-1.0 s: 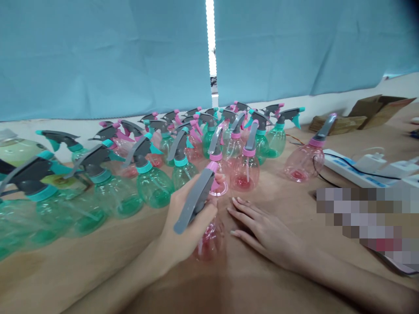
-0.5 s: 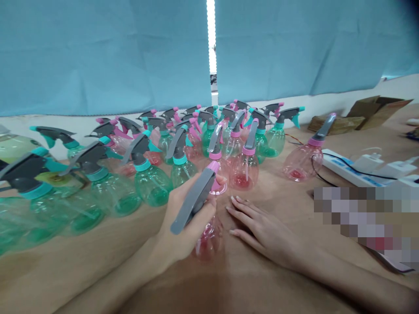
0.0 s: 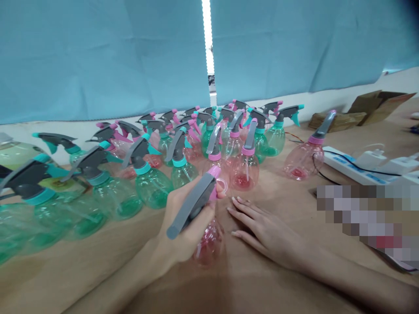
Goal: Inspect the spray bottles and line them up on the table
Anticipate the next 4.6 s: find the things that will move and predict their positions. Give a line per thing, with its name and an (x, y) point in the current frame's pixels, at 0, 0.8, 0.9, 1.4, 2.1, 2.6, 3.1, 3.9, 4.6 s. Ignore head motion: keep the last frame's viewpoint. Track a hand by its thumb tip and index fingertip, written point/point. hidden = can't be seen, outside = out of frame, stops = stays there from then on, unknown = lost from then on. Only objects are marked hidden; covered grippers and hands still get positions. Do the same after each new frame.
left hand: (212, 203)/(217, 206) (212, 199)/(207, 209) (211, 200)/(208, 208) (210, 199)/(206, 209) (211, 200)/(204, 210) (214, 205)/(209, 212) (213, 204)/(216, 210) (213, 199)/(211, 200) (215, 198)/(209, 201)

